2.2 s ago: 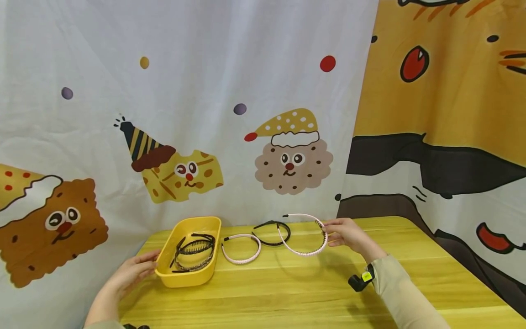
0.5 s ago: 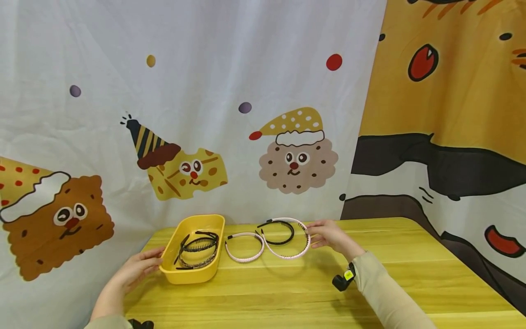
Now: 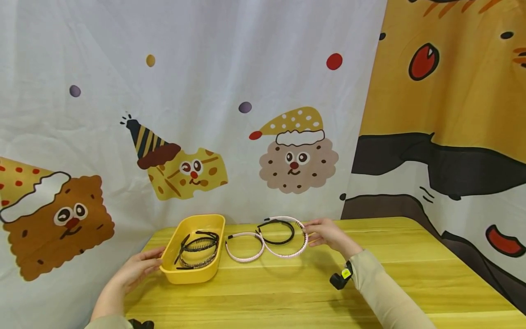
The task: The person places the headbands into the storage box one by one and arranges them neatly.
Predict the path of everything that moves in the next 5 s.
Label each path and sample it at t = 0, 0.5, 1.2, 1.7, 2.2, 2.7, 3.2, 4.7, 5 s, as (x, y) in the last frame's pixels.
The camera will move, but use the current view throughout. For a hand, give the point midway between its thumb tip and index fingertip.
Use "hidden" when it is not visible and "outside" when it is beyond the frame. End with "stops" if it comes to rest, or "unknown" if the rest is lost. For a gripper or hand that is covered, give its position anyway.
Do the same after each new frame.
pink headband: (284, 237) (280, 239) (272, 236) (269, 236) (263, 234) (255, 232) (251, 231) (229, 231) (224, 230)
right hand: (304, 231) (301, 232) (292, 230) (288, 230) (283, 228) (275, 226) (271, 224) (249, 223) (245, 222)

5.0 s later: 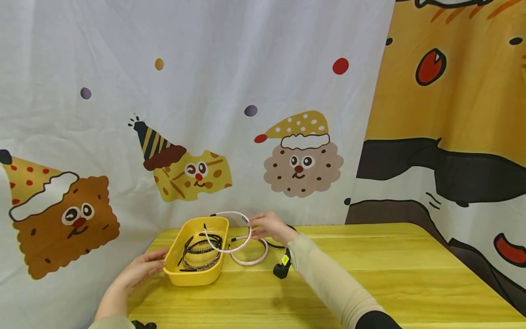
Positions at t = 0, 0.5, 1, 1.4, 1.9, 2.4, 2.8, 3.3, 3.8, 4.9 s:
pink headband: (228, 232) (221, 232) (214, 230) (210, 233) (203, 237) (202, 244) (202, 249) stops
right hand: (249, 225) (241, 224) (235, 222) (230, 225) (224, 230) (221, 234) (222, 231) (232, 224) (257, 214) (304, 225)

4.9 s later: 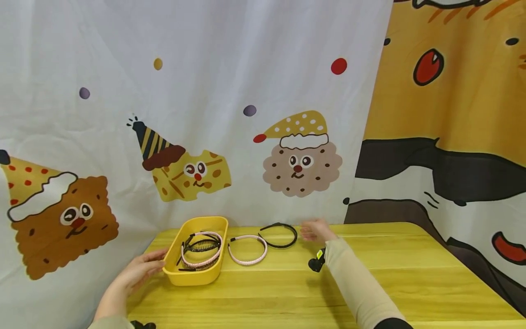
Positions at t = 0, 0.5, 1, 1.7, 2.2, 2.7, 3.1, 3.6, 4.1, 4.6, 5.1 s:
black toothed headband: (279, 236) (279, 236) (279, 236) (276, 233) (276, 233) (280, 229) (284, 228) (285, 228) (285, 227) stops
right hand: (303, 225) (303, 232) (301, 232) (294, 233) (294, 233) (298, 231) (303, 229) (304, 230) (304, 228) (303, 226) (303, 224)

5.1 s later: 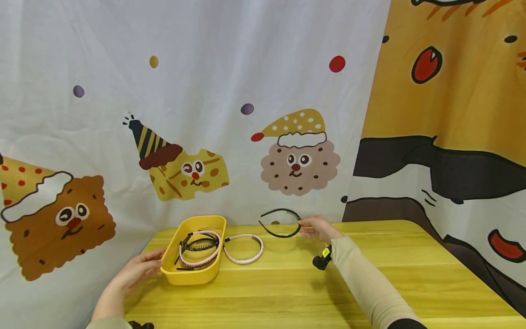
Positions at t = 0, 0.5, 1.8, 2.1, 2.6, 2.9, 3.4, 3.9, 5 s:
black toothed headband: (280, 223) (278, 221) (269, 218) (266, 218) (259, 216) (254, 216) (245, 217) (235, 218) (221, 221)
right hand: (301, 222) (299, 220) (290, 216) (287, 215) (280, 213) (274, 213) (266, 214) (256, 215) (242, 217)

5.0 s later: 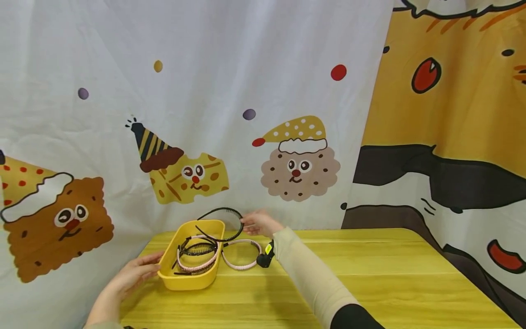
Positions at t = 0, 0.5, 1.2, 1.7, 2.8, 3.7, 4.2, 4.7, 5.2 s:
black toothed headband: (220, 225) (215, 225) (209, 231) (204, 236) (195, 244) (194, 254) stops
right hand: (242, 221) (237, 222) (231, 228) (225, 231) (215, 236) (216, 236) (221, 232) (245, 228) (263, 238)

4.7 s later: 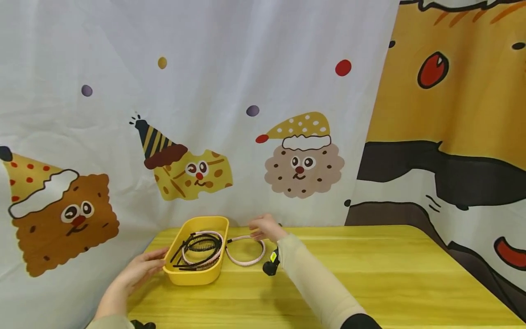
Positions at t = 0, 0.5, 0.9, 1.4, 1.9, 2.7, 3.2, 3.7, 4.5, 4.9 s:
pink headband: (246, 250) (246, 250) (246, 250) (246, 250) (247, 251) (251, 250) (253, 250) (259, 244) (265, 232) (265, 227)
right hand: (249, 225) (266, 235) (269, 246) (266, 248) (264, 250) (268, 248) (271, 248) (277, 242) (284, 232) (284, 227)

